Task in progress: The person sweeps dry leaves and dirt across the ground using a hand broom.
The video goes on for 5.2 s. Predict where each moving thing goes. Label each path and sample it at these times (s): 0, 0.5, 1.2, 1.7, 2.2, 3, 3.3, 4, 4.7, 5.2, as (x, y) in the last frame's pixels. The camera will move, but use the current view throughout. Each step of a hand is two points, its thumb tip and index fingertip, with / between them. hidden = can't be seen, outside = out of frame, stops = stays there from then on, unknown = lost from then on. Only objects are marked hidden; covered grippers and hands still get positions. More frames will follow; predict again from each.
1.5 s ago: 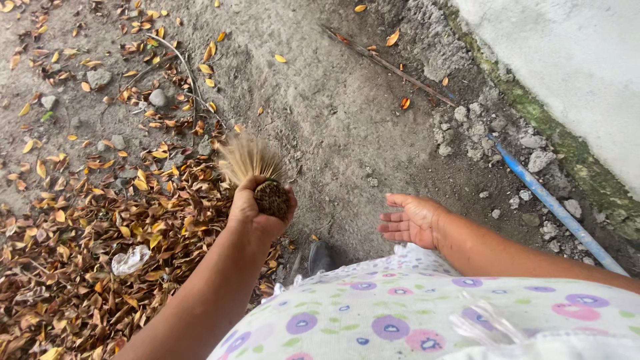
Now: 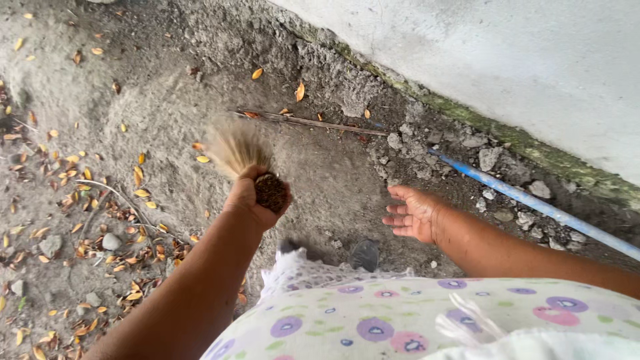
straw hand broom: (250, 164) (360, 114) (307, 84) (230, 70) (169, 90) (192, 44) (177, 36) (190, 22) (154, 52) (149, 67)
left hand: (266, 168)/(269, 173) (340, 107)/(355, 120) (287, 74)/(295, 90) (239, 72)/(247, 81) (174, 86)/(186, 94) (176, 46)/(192, 57) (170, 41)/(187, 48) (171, 29)/(191, 38) (142, 53)/(161, 64) (128, 74)/(150, 82)
right hand: (389, 189)/(388, 199) (413, 176)/(412, 187) (361, 127)/(363, 142) (338, 120)/(343, 135) (307, 101)/(315, 115) (311, 98)/(321, 115) (298, 96)/(308, 114) (292, 94)/(308, 113) (275, 80)/(296, 96) (225, 60)/(238, 78)

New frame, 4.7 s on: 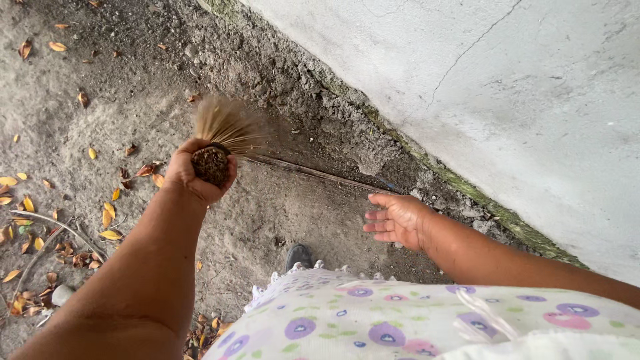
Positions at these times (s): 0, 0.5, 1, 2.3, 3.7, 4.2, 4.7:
straw hand broom: (220, 139) (222, 166) (83, 257) (127, 37) (119, 182) (131, 296) (251, 311)
left hand: (208, 142)/(224, 150) (199, 176)/(218, 180) (98, 251)/(112, 250) (114, 46)/(138, 52) (119, 201)/(138, 191) (147, 273)/(165, 254) (252, 303)/(262, 271)
right hand: (369, 198)/(373, 202) (326, 178)/(321, 183) (292, 196)/(293, 193) (229, 46)/(235, 58) (190, 102)/(202, 110) (176, 191)/(194, 190) (241, 313)/(278, 308)

